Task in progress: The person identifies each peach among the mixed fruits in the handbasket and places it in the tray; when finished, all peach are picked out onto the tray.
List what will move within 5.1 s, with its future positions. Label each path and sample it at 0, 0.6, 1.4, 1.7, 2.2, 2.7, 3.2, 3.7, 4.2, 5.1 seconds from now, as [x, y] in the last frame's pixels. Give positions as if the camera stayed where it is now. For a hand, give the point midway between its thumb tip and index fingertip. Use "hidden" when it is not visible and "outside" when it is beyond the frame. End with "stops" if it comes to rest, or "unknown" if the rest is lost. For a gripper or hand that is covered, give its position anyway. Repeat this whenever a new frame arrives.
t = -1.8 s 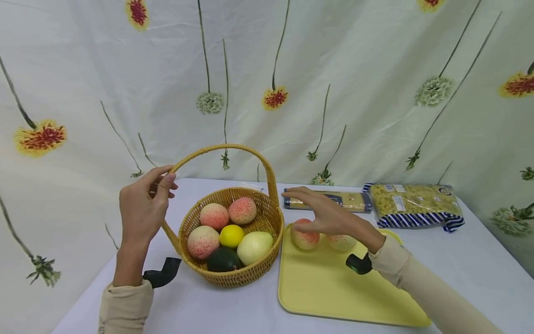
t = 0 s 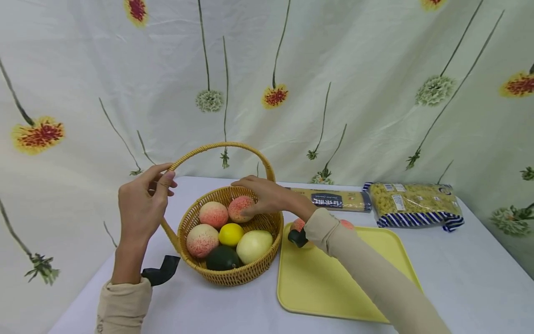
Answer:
right hand: [226, 199] [224, 197] [223, 198] [224, 201] [228, 205] [229, 206] [230, 209] [230, 209] [229, 206] [232, 204]

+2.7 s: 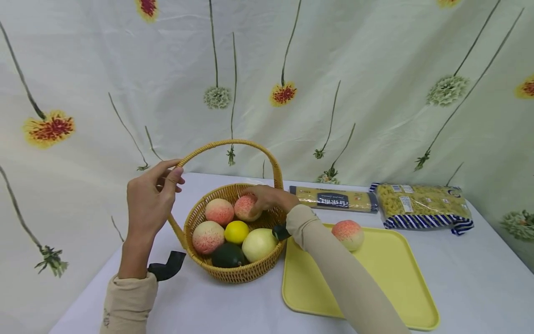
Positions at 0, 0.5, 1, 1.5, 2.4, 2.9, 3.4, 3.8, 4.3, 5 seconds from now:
pink and cream peach: [248, 208] [248, 209] [248, 210] [249, 208] [253, 204] [257, 205] [261, 207] [266, 210] [274, 211] [295, 210]
right hand: [235, 203] [235, 207] [236, 206] [235, 204] [238, 201] [244, 201] [248, 203] [253, 206] [261, 207] [283, 205]

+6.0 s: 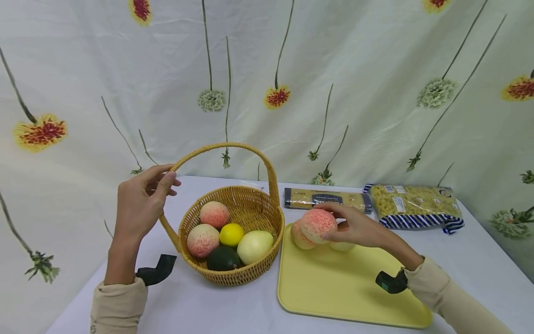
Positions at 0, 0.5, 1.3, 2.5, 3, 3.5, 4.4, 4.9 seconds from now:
pink and cream peach: [318, 225] [330, 228] [345, 229] [371, 230] [378, 234] [382, 236] stops
right hand: [307, 221] [318, 223] [333, 223] [359, 224] [367, 228] [370, 228] stops

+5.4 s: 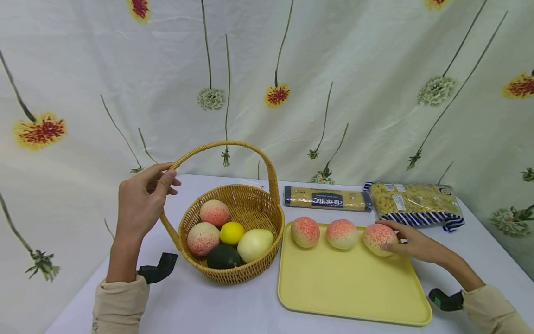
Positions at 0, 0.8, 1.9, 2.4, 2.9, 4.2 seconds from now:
right hand: [368, 232] [368, 233] [359, 221] [335, 217] [308, 219] [240, 217]

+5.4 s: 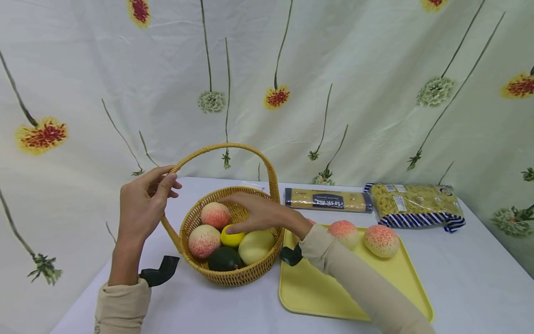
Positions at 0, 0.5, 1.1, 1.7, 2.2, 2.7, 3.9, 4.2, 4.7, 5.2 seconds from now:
right hand: [212, 216] [201, 218] [196, 220] [188, 226] [185, 230] [183, 235] [184, 240] [183, 242] [189, 244] [192, 245]

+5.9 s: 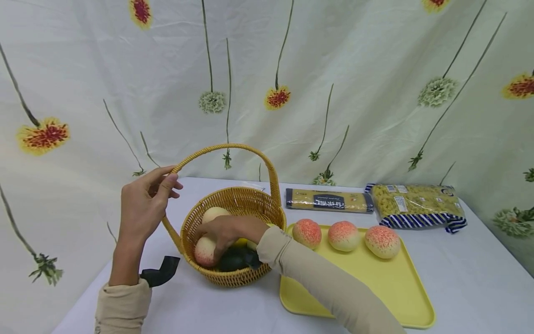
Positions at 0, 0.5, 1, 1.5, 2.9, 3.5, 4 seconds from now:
pink and cream peach: [208, 250] [203, 248] [202, 244] [204, 241] [251, 224] [288, 226] [310, 238]
right hand: [194, 252] [188, 247] [189, 241] [190, 241] [237, 221] [276, 222] [298, 234]

